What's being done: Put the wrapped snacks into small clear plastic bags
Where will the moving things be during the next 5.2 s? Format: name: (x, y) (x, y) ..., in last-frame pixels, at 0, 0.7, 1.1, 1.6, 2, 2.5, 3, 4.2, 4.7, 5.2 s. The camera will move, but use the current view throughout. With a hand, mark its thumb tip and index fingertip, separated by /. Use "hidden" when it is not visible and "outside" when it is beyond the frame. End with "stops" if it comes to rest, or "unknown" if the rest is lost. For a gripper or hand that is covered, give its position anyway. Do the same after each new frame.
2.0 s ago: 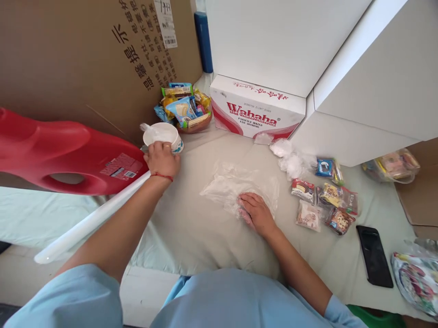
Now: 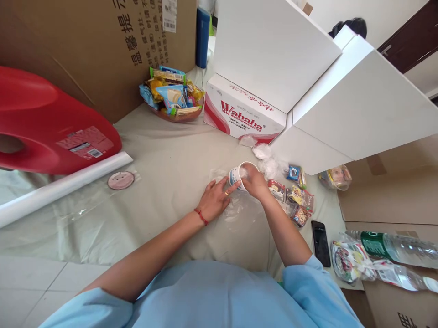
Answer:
white paper cup with blue print: (241, 177) (246, 181) (243, 181) (237, 184) (257, 183) (388, 176) hidden hidden hidden hidden
wad of small clear plastic bags: (245, 173) (248, 177) (279, 161) (283, 167) stops
flat sheet of clear plastic: (236, 208) (236, 208) (236, 208) (236, 208) (236, 208) (236, 208) (236, 208) (212, 202) (221, 201) (222, 207)
left hand: (228, 196)/(237, 182) (237, 194)/(241, 176) (230, 192)/(235, 186) (224, 194)/(229, 191) (230, 201)/(238, 184) (222, 212)/(227, 199) (226, 221)/(230, 199) (170, 199)/(177, 203) (212, 246)/(226, 231) (186, 158)/(188, 157)
right hand: (244, 178)/(241, 168) (248, 179)/(249, 170) (283, 164)/(287, 158) (284, 167)/(295, 154) (270, 196)/(264, 194) (388, 186)/(386, 184) (331, 182)/(328, 179) (268, 216)/(262, 213) (251, 187)/(249, 180) (215, 238)/(202, 238)

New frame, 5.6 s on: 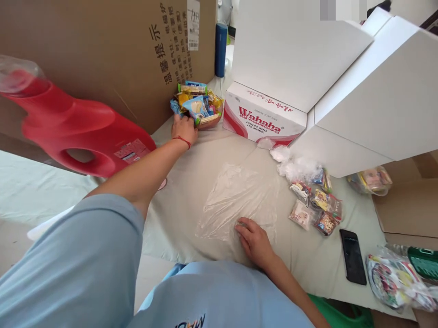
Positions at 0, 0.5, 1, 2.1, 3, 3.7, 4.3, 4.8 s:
translucent pink bowl: (201, 115) (222, 163) (267, 149) hidden (367, 192) stops
heap of colorful wrapped snacks: (196, 104) (215, 151) (253, 159) (239, 158) stops
yellow snack packet: (320, 200) (320, 200) (320, 200) (320, 200) (320, 200) (320, 198) (329, 190) (340, 194)
left hand: (197, 121)/(196, 127) (213, 178)/(212, 177) (237, 151)/(235, 155) (245, 219)/(249, 214) (229, 231)/(239, 216) (246, 214)/(249, 212) (251, 222)/(257, 220) (252, 222)/(256, 221)

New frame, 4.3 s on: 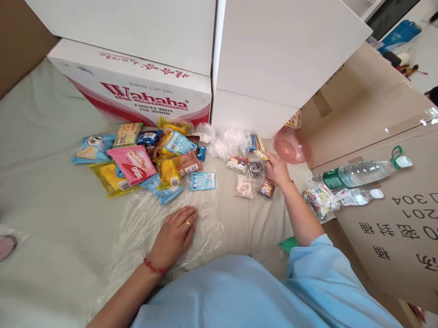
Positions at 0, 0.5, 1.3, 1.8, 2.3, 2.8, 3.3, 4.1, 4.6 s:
translucent pink bowl: (292, 146) (292, 146) (293, 148) (196, 231) (198, 230) (201, 228) (201, 228) (202, 223) (203, 221)
yellow snack packet: (262, 155) (269, 155) (283, 154) (198, 236) stops
brown snack packet with nut picture: (267, 188) (267, 188) (267, 188) (267, 188) (269, 186) (235, 207) (181, 214) stops
pale pink snack packet: (244, 187) (244, 187) (244, 187) (244, 187) (244, 187) (244, 187) (244, 187) (249, 186) (186, 230)
left hand: (192, 223)/(200, 216) (192, 223)/(199, 218) (164, 232)/(172, 227) (154, 229)/(163, 214) (172, 226)/(179, 218) (168, 220)/(178, 210) (167, 222)/(179, 218) (164, 218)/(176, 208) (171, 218)/(174, 201)

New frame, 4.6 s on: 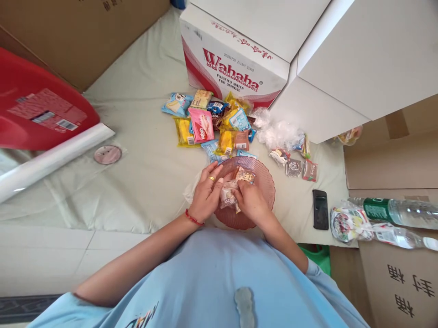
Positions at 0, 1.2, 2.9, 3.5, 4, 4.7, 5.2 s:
red and white snack packet: (279, 157) (276, 160) (248, 180) (253, 191) (259, 184) stops
dark snack packet with round white logo: (294, 167) (294, 167) (294, 167) (294, 167) (291, 172) (243, 195) (228, 186)
left hand: (223, 179)/(225, 167) (222, 180)/(224, 174) (222, 184)/(223, 177) (215, 183)/(223, 168) (216, 184)/(224, 171) (217, 181)/(225, 166) (223, 183)/(227, 171)
right hand: (234, 191)/(233, 192) (275, 158)/(278, 164) (245, 172)/(240, 164) (251, 187)/(247, 184) (293, 170)/(294, 164) (241, 187)/(235, 175) (239, 171)/(235, 166)

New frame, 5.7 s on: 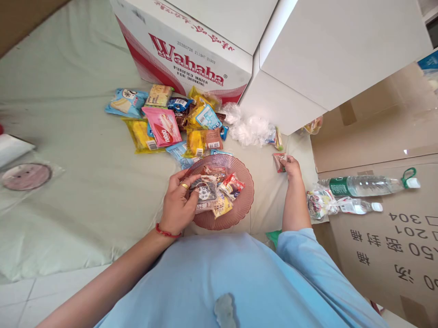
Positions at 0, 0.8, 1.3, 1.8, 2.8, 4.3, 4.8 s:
brown snack packet with red edge: (280, 162) (220, 206) (225, 209) stops
yellow cracker packet with green edge: (278, 138) (278, 138) (278, 138) (276, 140) (248, 171) (233, 172) (233, 172)
blue cookie packet: (271, 137) (271, 137) (271, 137) (271, 137) (271, 137) (297, 159) (251, 177)
small clear plastic bag: hidden hidden hidden hidden hidden (275, 143) (274, 155)
right hand: (279, 156)/(280, 156) (226, 201)/(216, 200) (228, 201)/(224, 194) (276, 135)/(278, 138) (252, 174)/(251, 160) (295, 155)/(292, 157) (262, 170)/(256, 164)

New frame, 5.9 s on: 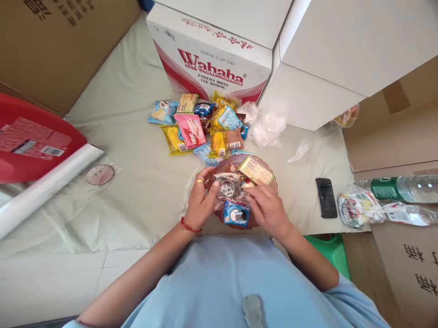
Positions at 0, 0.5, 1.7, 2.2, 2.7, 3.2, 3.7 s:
translucent pink bowl: hidden (239, 190) (243, 191) (310, 153) (303, 146) stops
yellow cracker packet with green edge: (256, 171) (256, 171) (256, 171) (328, 147) (322, 147) stops
blue cookie packet: (236, 214) (236, 214) (236, 214) (299, 159) (296, 146) stops
small clear plastic bag: (299, 152) (301, 152) (270, 108) stops
right hand: (247, 200)/(240, 196) (300, 161)/(307, 151) (265, 219)/(259, 220) (310, 181)/(309, 179) (293, 168)/(296, 156) (244, 217)/(240, 203) (208, 166)/(202, 156)

